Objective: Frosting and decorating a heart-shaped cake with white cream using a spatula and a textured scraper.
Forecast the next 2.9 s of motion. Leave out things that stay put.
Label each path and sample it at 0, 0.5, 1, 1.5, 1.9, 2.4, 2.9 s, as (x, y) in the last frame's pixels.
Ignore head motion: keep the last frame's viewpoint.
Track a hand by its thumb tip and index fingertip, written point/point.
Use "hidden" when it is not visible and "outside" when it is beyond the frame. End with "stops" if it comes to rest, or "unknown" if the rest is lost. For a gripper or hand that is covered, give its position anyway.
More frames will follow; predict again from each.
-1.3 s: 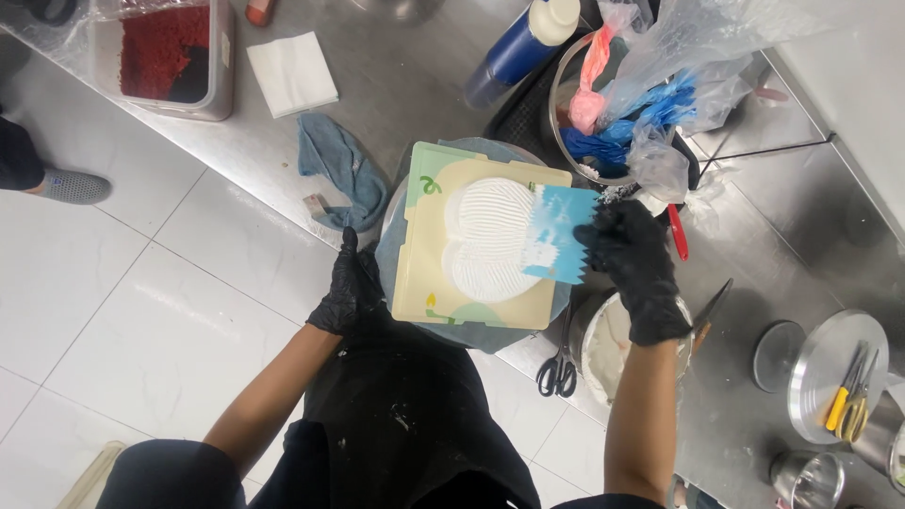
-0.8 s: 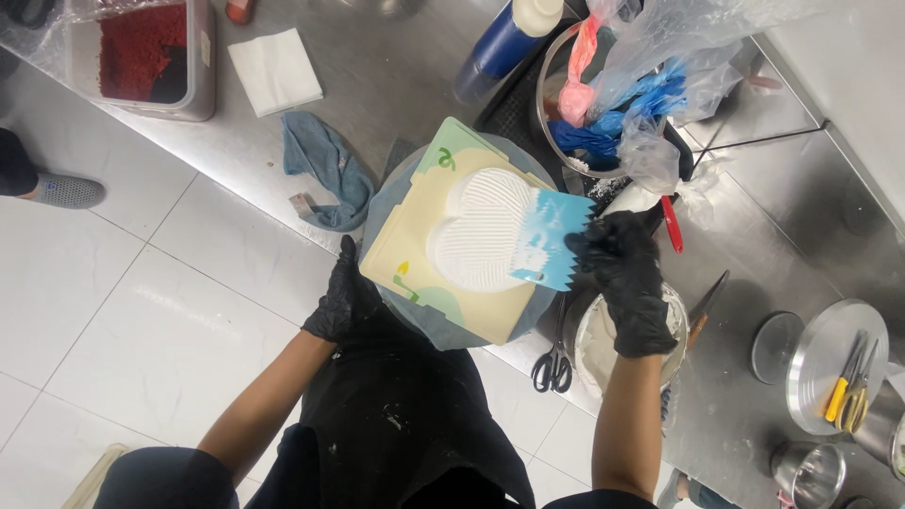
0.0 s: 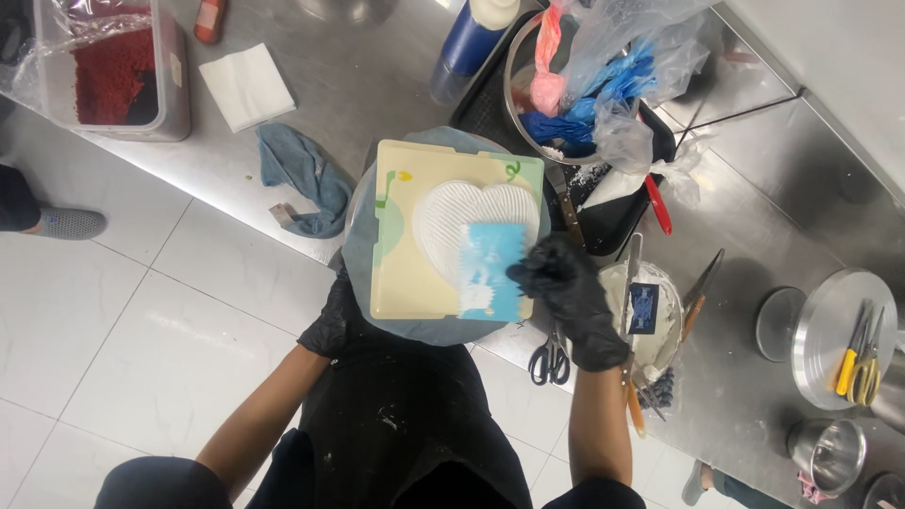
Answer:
blue serrated cake scraper: (492, 270) (471, 277) (614, 347) (638, 347) (664, 339) (659, 341) (651, 345)
cloth-covered turntable with white heart cake on a square board: (452, 233) (445, 236) (434, 233) (421, 230) (434, 229) stops
left hand: (346, 252)/(377, 247) (327, 249)/(370, 245) (315, 253)/(353, 248) (302, 249)/(352, 253) (294, 252)/(348, 250) (311, 276)/(360, 272) (278, 264)/(334, 250)
right hand: (514, 274)/(533, 263) (494, 279)/(514, 269) (640, 375)/(648, 370) (664, 357)/(673, 350) (681, 342)/(689, 337) (669, 342)/(684, 330) (708, 360)/(718, 351)

